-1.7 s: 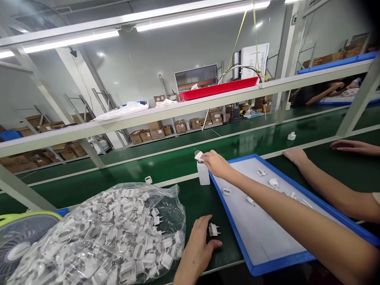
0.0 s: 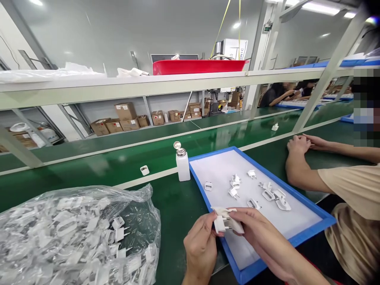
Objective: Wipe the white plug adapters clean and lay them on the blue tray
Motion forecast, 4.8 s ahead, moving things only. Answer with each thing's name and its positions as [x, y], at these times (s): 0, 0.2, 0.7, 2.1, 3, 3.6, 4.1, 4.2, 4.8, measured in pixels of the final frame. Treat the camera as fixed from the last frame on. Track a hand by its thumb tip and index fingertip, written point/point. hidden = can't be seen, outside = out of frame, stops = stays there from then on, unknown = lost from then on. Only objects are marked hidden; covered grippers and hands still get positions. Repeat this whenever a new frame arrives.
white wiping cloth: [232, 219] [229, 225] [233, 235] [249, 246] [260, 186] [249, 184] [252, 189] [252, 190] [255, 194]
white plug adapter: [220, 224] [217, 219] [220, 217] [233, 228] [245, 187] [238, 190] stops
left hand: [210, 224]/[221, 215] [209, 221]/[220, 213] [212, 224]/[222, 221] [244, 232]/[230, 215] [259, 187]/[252, 176] [249, 187]/[242, 182] [249, 188]/[243, 182] [250, 188]/[244, 182] [249, 187]/[248, 183]
right hand: [231, 208]/[225, 214] [230, 217]/[221, 220] [235, 245]/[225, 229] [246, 244]/[233, 231] [253, 191]/[249, 187] [242, 191]/[240, 187] [244, 194]/[243, 188] [244, 194]/[243, 188] [244, 196]/[246, 194]

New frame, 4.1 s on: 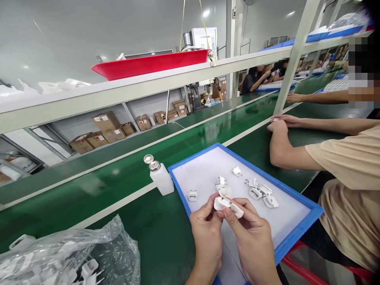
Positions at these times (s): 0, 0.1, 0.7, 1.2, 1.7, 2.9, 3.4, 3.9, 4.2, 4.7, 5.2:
white wiping cloth: [232, 203] [232, 204] [236, 208] [255, 216] [230, 209] [234, 209] [216, 226] [200, 242] [190, 252] [186, 233] [156, 169]
white plug adapter: [220, 203] [221, 204] [221, 201] [214, 196] [217, 201] [222, 200] [196, 176] stops
white plug adapter: hidden hidden hidden hidden hidden hidden hidden hidden [81, 282] [128, 279] [178, 276]
left hand: [227, 203]/[223, 194] [227, 203]/[223, 193] [226, 204]/[226, 197] [213, 200]/[217, 196] [223, 205]/[220, 199] [217, 209]/[222, 194] [200, 210]/[206, 204] outside/[103, 281] outside outside/[101, 265] outside/[186, 254]
right hand: [223, 211]/[222, 201] [223, 211]/[222, 202] [223, 212]/[227, 208] [256, 209]/[249, 205] [223, 222]/[216, 209] [235, 224]/[226, 209] unknown

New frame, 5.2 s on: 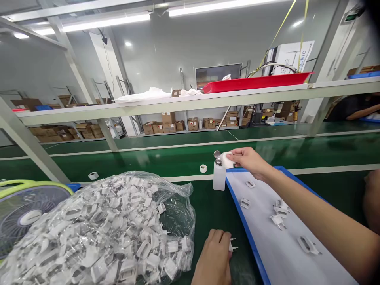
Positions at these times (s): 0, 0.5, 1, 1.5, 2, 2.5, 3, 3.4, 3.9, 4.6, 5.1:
white wiping cloth: [227, 160] [225, 205] [231, 215] [233, 225] [246, 251] [252, 259] [253, 261] [241, 245] [241, 227] [250, 234] [221, 161]
white plug adapter: [231, 246] [227, 239] stops
left hand: [224, 256]/[234, 238] [233, 222]/[229, 206] [227, 212]/[230, 211] [213, 206]/[219, 211] [226, 231]/[239, 250] [252, 240]/[255, 239] [250, 234]/[254, 239] [234, 220]/[237, 228] [239, 226]/[245, 229] [224, 231]/[225, 233] [228, 250]/[228, 232]
right hand: [224, 154]/[225, 156] [221, 191]/[223, 212] [228, 207]/[224, 213] [239, 213]/[234, 215] [266, 231]/[260, 242] [250, 239]/[249, 242] [244, 234]/[239, 227] [250, 238]/[243, 238] [259, 257]/[240, 245] [246, 228]/[241, 233] [225, 163]/[222, 160]

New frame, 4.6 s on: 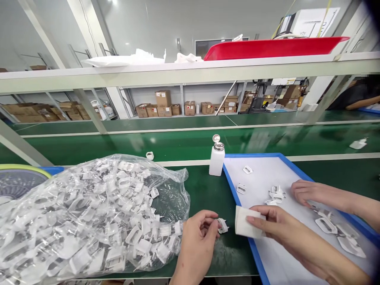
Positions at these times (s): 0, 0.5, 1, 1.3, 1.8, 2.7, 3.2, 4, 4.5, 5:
white wiping cloth: [248, 222] [220, 146] [219, 147] [219, 147] [218, 147] [219, 147] [227, 143] [219, 142] stops
left hand: [220, 219]/[220, 220] [222, 235]/[223, 217] [222, 237]/[224, 222] [223, 239]/[225, 224] [222, 240]/[225, 224] [221, 241]/[225, 225] [220, 216]/[223, 192] [215, 165]/[222, 146] [216, 163]/[222, 147] [214, 166]/[223, 147]
right hand: [245, 217]/[238, 221] [225, 148]/[221, 145] [222, 152]/[222, 148] [222, 152]/[222, 148] [223, 151]/[222, 147] [222, 152]/[222, 148] [223, 144]/[224, 145] [215, 145]/[216, 143] [218, 143]/[219, 141] [219, 144]/[220, 141]

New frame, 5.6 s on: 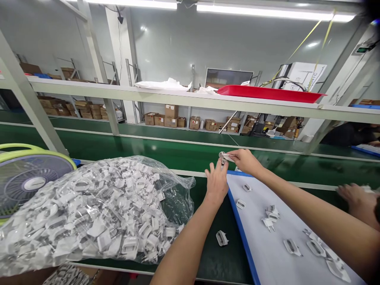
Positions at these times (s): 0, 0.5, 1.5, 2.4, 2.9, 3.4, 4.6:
white wiping cloth: [227, 157] [227, 157] [228, 157] [241, 202] [218, 240] [220, 245] [229, 253]
white plug adapter: [221, 237] [221, 237] [221, 237] [221, 237] [205, 244] [206, 245] [212, 245]
left hand: [220, 177]/[228, 163] [220, 177]/[228, 162] [220, 178]/[229, 161] [222, 248]/[217, 222] [202, 244]/[214, 236] [199, 243]/[214, 238] [205, 244]/[221, 241]
right hand: [226, 158]/[227, 156] [226, 158]/[227, 156] [227, 158]/[228, 156] [243, 197]/[237, 203] [224, 260]/[219, 232] [222, 266]/[219, 236] [229, 243]/[220, 245]

